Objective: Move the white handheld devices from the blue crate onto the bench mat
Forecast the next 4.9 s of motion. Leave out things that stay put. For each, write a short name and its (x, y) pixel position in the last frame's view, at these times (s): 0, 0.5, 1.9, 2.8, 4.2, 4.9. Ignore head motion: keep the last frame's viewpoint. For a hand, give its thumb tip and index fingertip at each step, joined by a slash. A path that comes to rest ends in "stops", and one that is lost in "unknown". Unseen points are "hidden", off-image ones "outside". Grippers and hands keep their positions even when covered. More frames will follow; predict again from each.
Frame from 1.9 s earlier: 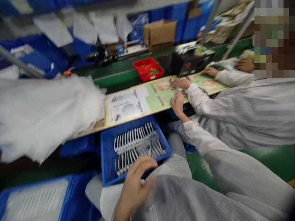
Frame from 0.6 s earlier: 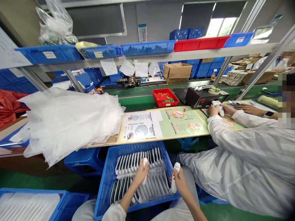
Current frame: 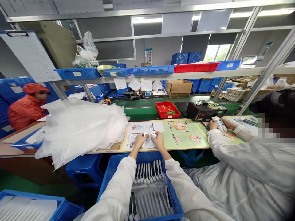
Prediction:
white handheld device: (144, 136) (142, 139) (185, 131) (185, 131) hidden hidden
white handheld device: (154, 136) (146, 139) (189, 132) (189, 132) hidden hidden
white handheld device: hidden hidden hidden hidden (143, 179) (140, 139)
white handheld device: hidden hidden (168, 202) (162, 199) (160, 171) (149, 138)
left hand: (148, 134)/(146, 137) (141, 132)/(142, 133) (145, 138)/(146, 134) (149, 175)/(154, 171) (144, 166)/(145, 165) (143, 133)/(142, 133)
right hand: (152, 135)/(154, 133) (145, 133)/(149, 131) (164, 203)/(163, 203) (160, 198)/(160, 192) (162, 172)/(160, 164) (148, 135)/(152, 132)

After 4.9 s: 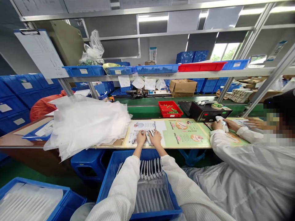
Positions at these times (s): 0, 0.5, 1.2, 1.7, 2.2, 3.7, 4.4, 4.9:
white handheld device: (142, 136) (157, 131) (193, 124) hidden hidden hidden hidden hidden
white handheld device: (151, 136) (160, 131) (197, 124) hidden hidden hidden hidden hidden
bunch of white handheld devices: hidden hidden hidden hidden (122, 197) (129, 180) (137, 206) (146, 208)
left hand: (145, 131)/(144, 131) (145, 133)/(146, 133) (148, 135)/(149, 135) (149, 140)/(150, 140) (128, 206)/(134, 200) (129, 170)/(128, 175) (140, 203)/(139, 212) (152, 220)/(149, 220)
right hand: (150, 133)/(154, 131) (157, 134)/(157, 128) (193, 124)/(196, 121) (163, 139)/(166, 135) (162, 139)/(164, 135) (164, 138)/(165, 135) (145, 209)/(143, 207) (144, 203)/(147, 206)

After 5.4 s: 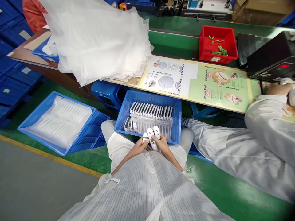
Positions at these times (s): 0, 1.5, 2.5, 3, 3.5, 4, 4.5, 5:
bunch of white handheld devices: (152, 137) (169, 75) (167, 75) (220, 79) (252, 78) (243, 82) stops
left hand: (149, 140)/(150, 138) (169, 71)/(166, 68) (161, 70)/(162, 66) (167, 73)/(168, 71) (168, 74)/(169, 71) (158, 83)/(160, 84) (136, 121)/(135, 117) (136, 120)/(135, 118)
right hand: (152, 135)/(153, 137) (176, 73)/(177, 71) (165, 79)/(167, 71) (220, 82)/(218, 80) (239, 81)/(244, 75) (174, 82)/(181, 77) stops

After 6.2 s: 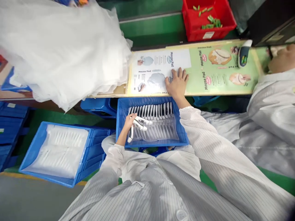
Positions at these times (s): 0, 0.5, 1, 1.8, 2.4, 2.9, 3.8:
bunch of white handheld devices: (137, 125) (142, 142) (143, 149) (137, 149) (137, 146) (137, 109) (152, 73)
left hand: (137, 114)/(136, 119) (133, 128)/(137, 132) (134, 134)/(136, 142) (126, 134)/(129, 139) (121, 131)/(125, 136) (117, 97)/(124, 103) (147, 73)/(146, 76)
right hand: (168, 77)/(172, 70) (153, 119)/(149, 115) (150, 141)/(148, 134) (146, 150)/(148, 139) (144, 155)/(141, 157) (156, 124)/(157, 120) (161, 63)/(163, 63)

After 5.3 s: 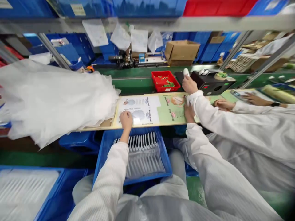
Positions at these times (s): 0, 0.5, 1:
bunch of white handheld devices: (188, 103) (189, 109) (189, 109)
left hand: (127, 113)/(130, 114) (132, 113)/(133, 115) (134, 113)/(134, 114)
right hand: (170, 118)/(172, 112) (150, 137)/(148, 135) (142, 134)/(146, 138)

